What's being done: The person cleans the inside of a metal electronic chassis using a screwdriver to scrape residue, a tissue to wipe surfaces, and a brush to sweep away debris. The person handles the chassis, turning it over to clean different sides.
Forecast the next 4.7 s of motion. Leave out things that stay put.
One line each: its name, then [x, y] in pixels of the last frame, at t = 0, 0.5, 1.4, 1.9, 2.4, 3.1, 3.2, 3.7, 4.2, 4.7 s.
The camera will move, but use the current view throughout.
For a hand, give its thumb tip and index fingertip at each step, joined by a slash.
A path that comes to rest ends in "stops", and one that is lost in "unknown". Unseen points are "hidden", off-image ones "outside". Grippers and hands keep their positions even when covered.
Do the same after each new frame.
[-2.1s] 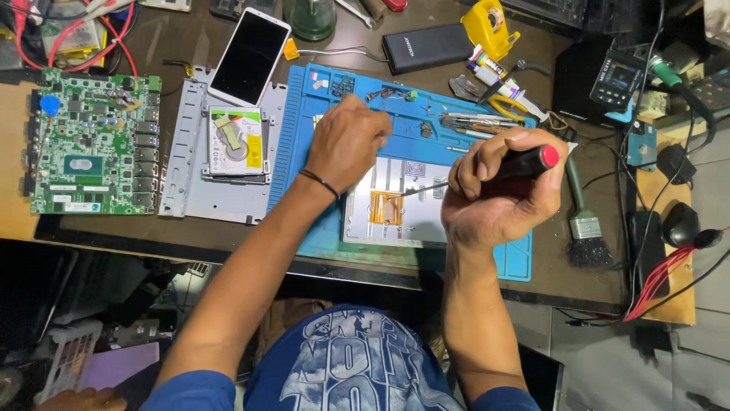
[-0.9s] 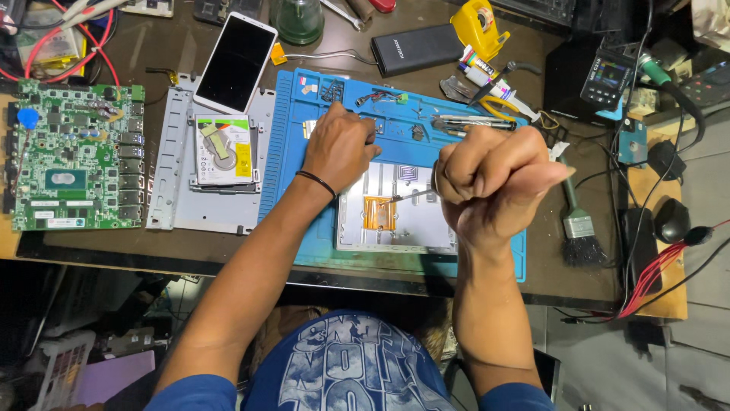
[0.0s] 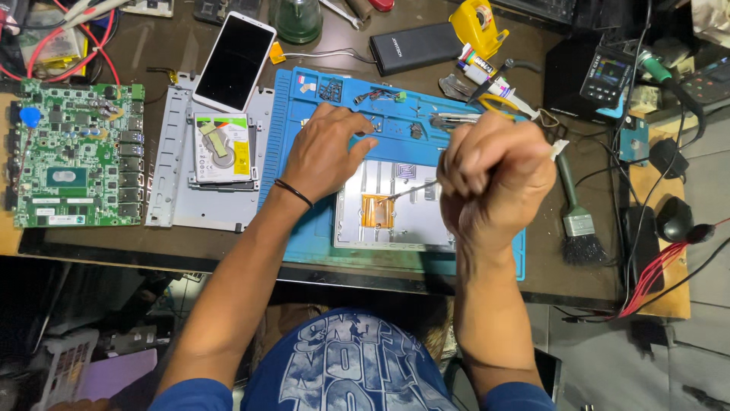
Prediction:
long screwdriver with black and red handle: [431, 184] [433, 167] [441, 184] [445, 196] [448, 188] [450, 185] [453, 182] [450, 175] [446, 173] [473, 165]
left hand: [375, 149]/[372, 138] [360, 136]/[359, 138] [367, 148]/[364, 147] [369, 154]/[365, 153] [373, 173]/[376, 168] [358, 191]/[379, 192] [359, 194]/[380, 193] [366, 205]/[380, 199] [361, 210]/[383, 198] [378, 214]/[382, 197]
right hand: [537, 158]/[476, 172] [496, 147]/[472, 143] [461, 198]/[450, 158] [465, 220]/[446, 189] [450, 188]/[454, 163] [469, 198]/[434, 179] [437, 205]/[438, 167] [480, 190]/[457, 170] [451, 166]/[459, 149] [489, 153]/[500, 135]

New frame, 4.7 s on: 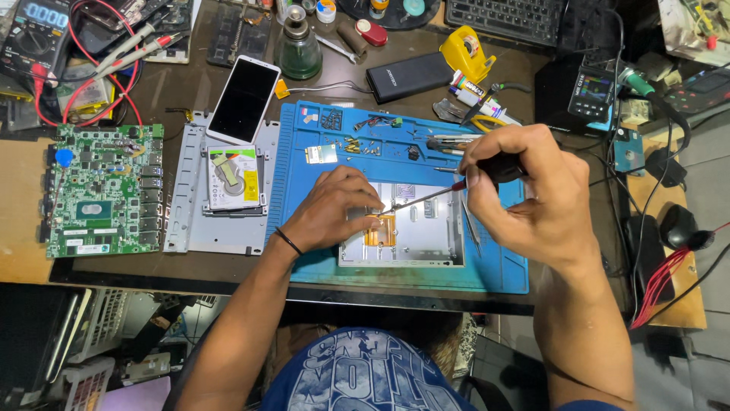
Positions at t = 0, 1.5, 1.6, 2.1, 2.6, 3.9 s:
long screwdriver with black and red handle: [460, 186] [425, 229] [416, 237] [379, 229] [385, 217] [409, 216]
left hand: [381, 234]/[384, 217] [363, 167]/[362, 167] [364, 165]/[362, 166] [359, 176]/[359, 181] [364, 177]/[356, 184] [365, 179]/[358, 181]
right hand: [474, 175]/[482, 159] [429, 232]/[415, 228] [418, 242]/[401, 242] [453, 215]/[414, 243] [395, 195]/[409, 196] [429, 238]/[422, 209]

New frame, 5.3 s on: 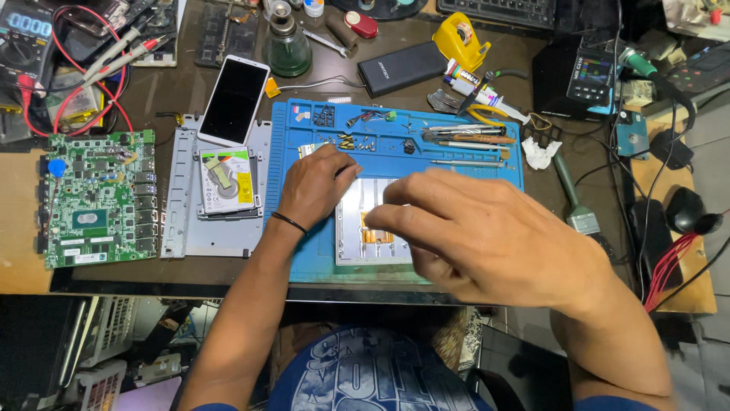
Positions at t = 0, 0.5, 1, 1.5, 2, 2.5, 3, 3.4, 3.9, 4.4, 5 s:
long screwdriver with black and red handle: hidden [393, 231] [416, 217] [410, 216] [451, 208] [445, 228] [444, 224] [431, 241] [398, 238] [397, 215] [406, 242]
left hand: [358, 176]/[353, 178] [358, 182]/[354, 172] [352, 247]/[358, 234] [363, 239]/[361, 239] [354, 236]/[350, 239] [345, 165]/[343, 164] [357, 161]/[354, 161] [355, 160]/[356, 159] [347, 162]/[348, 160] [356, 173]/[356, 172] [354, 162]/[354, 150]
right hand: [418, 236]/[376, 226] [404, 230]/[391, 201] [435, 233]/[421, 206] [412, 204]/[417, 203] [479, 185]/[484, 181] [461, 209]/[465, 211] [463, 205]/[466, 207] [442, 243]/[436, 229] [503, 241]/[446, 256] [445, 182]/[412, 189] [525, 275]/[469, 248]

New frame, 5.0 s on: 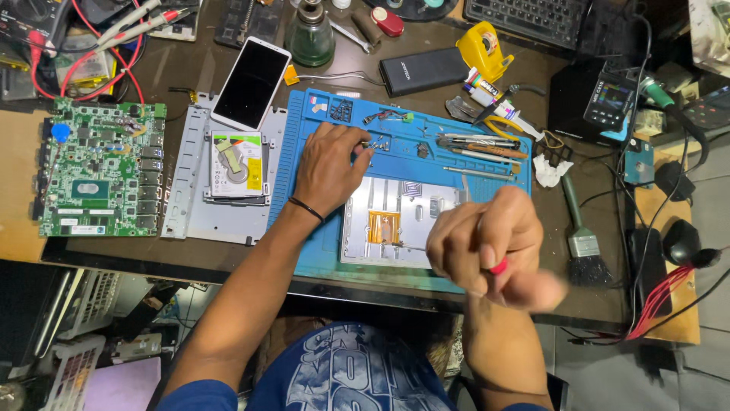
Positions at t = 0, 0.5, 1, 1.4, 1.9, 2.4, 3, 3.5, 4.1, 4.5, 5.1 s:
long screwdriver with black and red handle: [431, 250] [464, 234] [455, 240] [452, 255] [452, 251] [447, 251] [445, 252] [449, 260] [452, 254] [450, 250] [488, 249]
left hand: [368, 161]/[370, 148] [373, 246]/[374, 218] [372, 251]/[378, 230] [373, 255]/[380, 230] [374, 252]/[378, 228] [374, 252]/[380, 231] [376, 252]/[379, 230] [373, 250]/[378, 229] [372, 242]/[376, 233] [375, 247]/[379, 234] [387, 256]/[388, 247]
right hand: [556, 297]/[495, 263] [518, 226]/[489, 222] [459, 254]/[470, 229] [453, 268]/[476, 249] [452, 279]/[464, 243] [465, 274]/[465, 246] [439, 284]/[459, 243] [473, 282]/[454, 248] [458, 270]/[456, 252] [448, 255]/[463, 237] [518, 232]/[521, 231]

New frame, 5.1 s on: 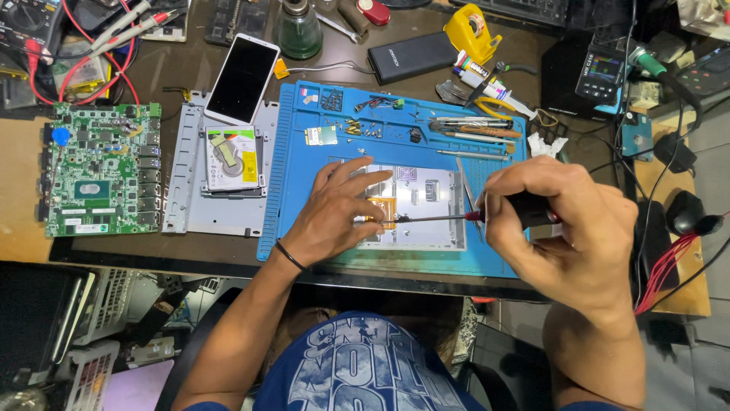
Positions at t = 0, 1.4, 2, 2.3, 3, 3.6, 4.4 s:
long screwdriver with black and red handle: [472, 216] [483, 210] [489, 222] [516, 195] [505, 202] [500, 228] [492, 250]
left hand: [383, 241]/[384, 231] [361, 167]/[367, 153] [370, 238]/[368, 200] [368, 240]/[367, 198] [366, 241]/[368, 202] [372, 239]/[372, 211] [372, 237]/[371, 211]
right hand: [501, 198]/[503, 195] [513, 187]/[516, 181] [525, 204]/[531, 204] [572, 161]/[579, 162] [552, 174]/[559, 174] [521, 243]/[517, 234] [518, 266]/[517, 259]

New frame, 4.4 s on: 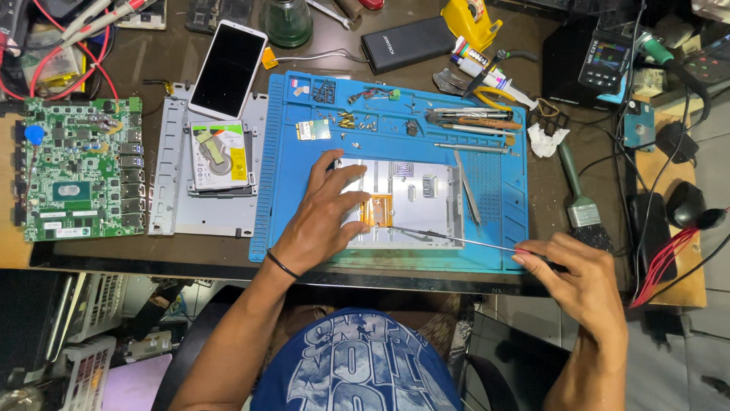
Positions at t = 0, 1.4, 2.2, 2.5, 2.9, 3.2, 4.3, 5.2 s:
long screwdriver with black and red handle: [493, 247] [487, 214] [539, 190] [513, 199] [501, 193] stops
metal tweezers: [469, 192] [469, 192] [469, 192] [469, 192] [470, 189] [480, 196] [426, 219] [411, 243]
right hand: [520, 264]/[518, 256] [516, 228]/[514, 214] [565, 217]/[571, 217] [532, 227]/[544, 228] [474, 214]/[489, 208] [488, 219]/[494, 217] [438, 222]/[433, 223] [418, 251]/[411, 245]

